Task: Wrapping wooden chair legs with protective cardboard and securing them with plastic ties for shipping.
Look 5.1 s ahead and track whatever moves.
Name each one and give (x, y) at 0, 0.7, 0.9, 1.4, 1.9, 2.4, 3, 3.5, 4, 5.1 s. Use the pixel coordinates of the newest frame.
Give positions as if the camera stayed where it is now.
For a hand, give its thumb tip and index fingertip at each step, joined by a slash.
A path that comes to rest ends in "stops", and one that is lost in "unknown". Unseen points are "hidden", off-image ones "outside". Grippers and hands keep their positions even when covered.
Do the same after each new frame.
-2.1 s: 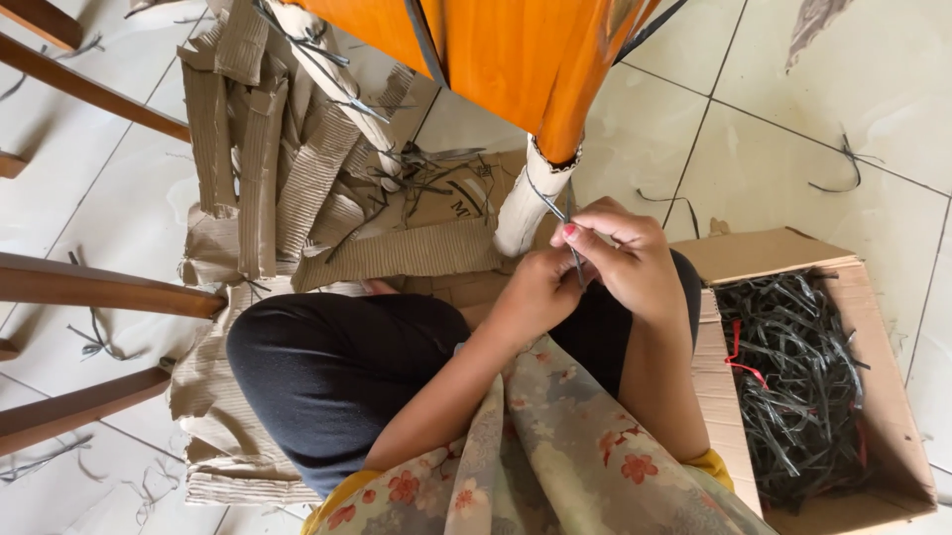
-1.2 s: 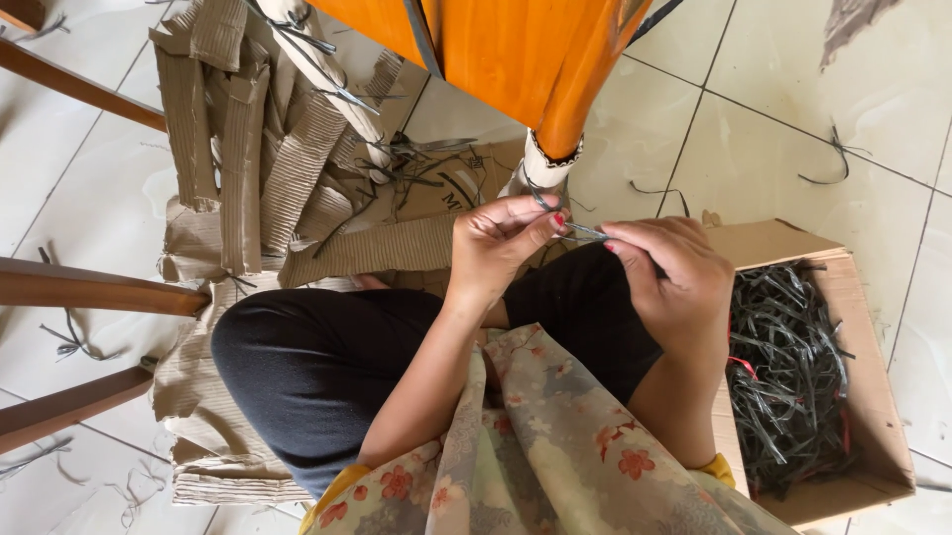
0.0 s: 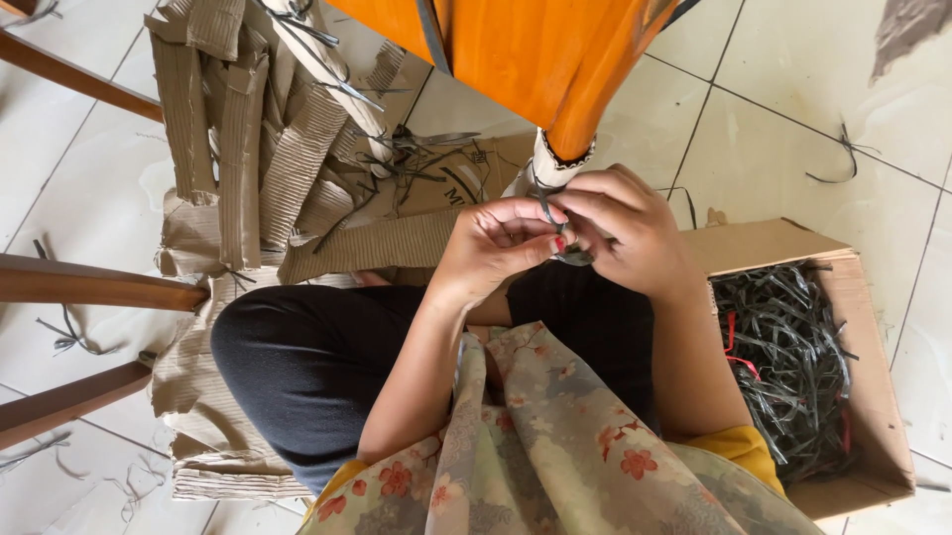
black plastic tie: (552, 218) (557, 222) (563, 224) (567, 230) (567, 227) (558, 186) (560, 197) (553, 196) (555, 198) (564, 192)
left hand: (563, 247)/(562, 214) (567, 253)/(567, 217) (567, 254)/(567, 220) (564, 252)/(564, 216) (558, 247)/(548, 190) (490, 195)/(470, 173) (532, 240)/(559, 249) (520, 207)/(512, 225) (523, 228)/(517, 249) (553, 209)/(550, 195)
right hand: (560, 213)/(554, 201) (559, 228)/(568, 211) (588, 227)/(586, 215) (603, 261)/(600, 261) (607, 251)/(610, 238) (672, 203)/(620, 220) (620, 214)/(598, 247) (646, 188)/(624, 230) (598, 172)/(630, 201) (595, 209)/(598, 221)

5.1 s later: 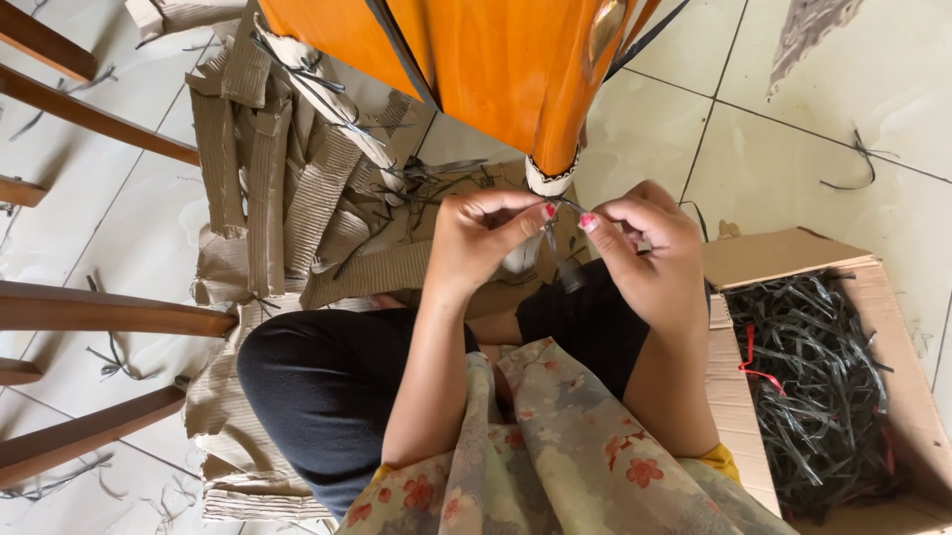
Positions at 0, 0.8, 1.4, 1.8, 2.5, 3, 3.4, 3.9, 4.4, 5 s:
left hand: (548, 217)/(544, 204) (558, 214)/(554, 193) (554, 208)/(559, 198) (558, 210)/(561, 202) (551, 202)/(551, 187) (547, 198)/(540, 199) (556, 199)/(544, 183) (550, 212)/(554, 191) (545, 219)/(544, 216) (515, 213)/(517, 215)
right hand: (586, 215)/(589, 226) (575, 215)/(588, 203) (567, 205)/(576, 205) (571, 203)/(576, 194) (578, 194)/(598, 191) (570, 203)/(582, 203) (567, 200)/(579, 198) (568, 204)/(580, 196) (576, 204)/(577, 205) (604, 158)/(587, 170)

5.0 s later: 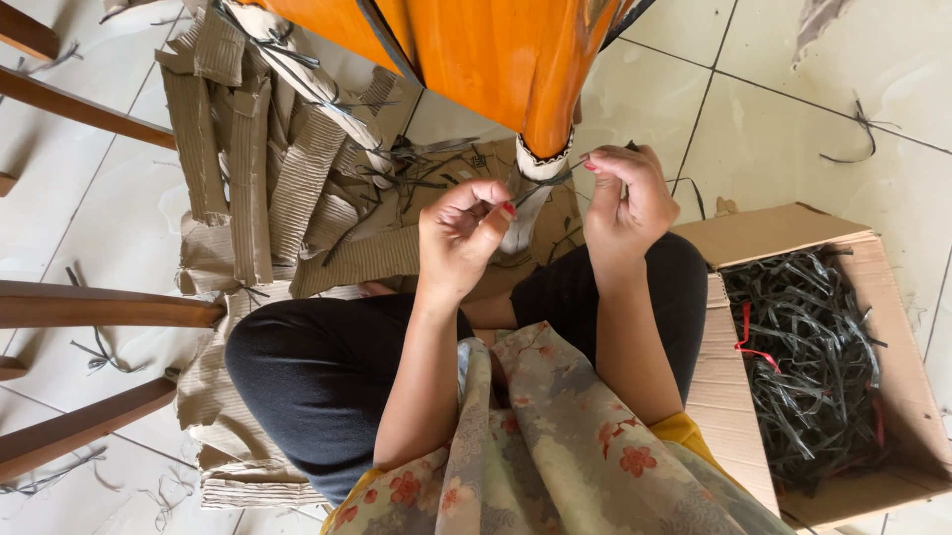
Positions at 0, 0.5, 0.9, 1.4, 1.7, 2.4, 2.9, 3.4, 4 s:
bunch of black plastic ties: hidden hidden hidden hidden hidden hidden hidden (693, 340) (644, 338)
left hand: (508, 206)/(511, 208) (477, 222)/(467, 190) (448, 295)/(439, 278) (484, 307)/(494, 287) (556, 303)/(571, 289) (748, 348)/(765, 342) (742, 322)/(744, 313) (773, 355)/(820, 297) (731, 328)/(732, 335)
right hand: (603, 147)/(584, 159) (588, 200)/(610, 164) (523, 278)/(527, 260) (498, 295)/(500, 282) (572, 291)/(568, 277) (719, 321)/(741, 301) (791, 331)/(809, 318) (836, 336)/(832, 327) (749, 361)/(717, 337)

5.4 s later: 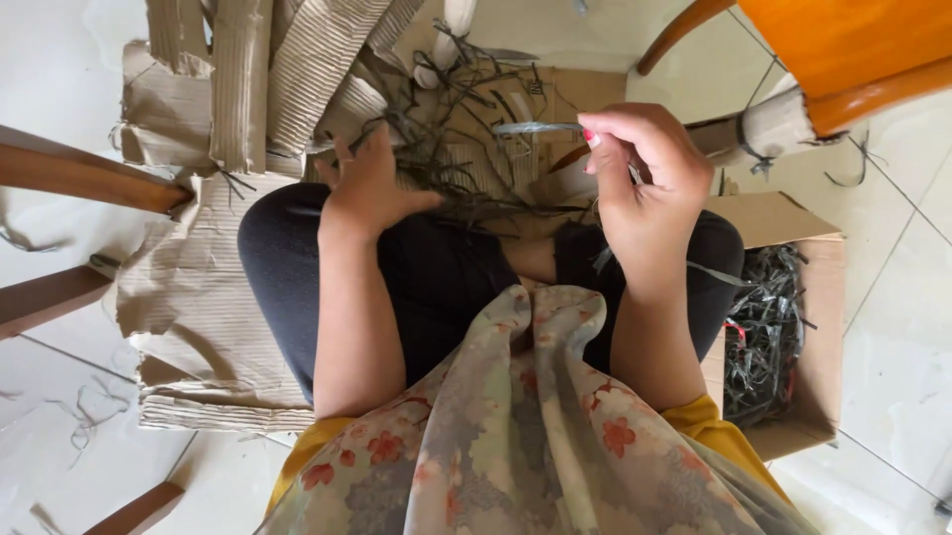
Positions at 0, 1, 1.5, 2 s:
black plastic tie: (583, 131) (736, 222) (830, 149) (751, 166)
left hand: (443, 203)/(383, 126) (688, 176)/(706, 171) (648, 140)/(706, 81) (689, 94)/(695, 89)
right hand: (600, 117)/(578, 116) (764, 222)/(748, 222) (857, 118)/(894, 100) (748, 114)/(761, 104)

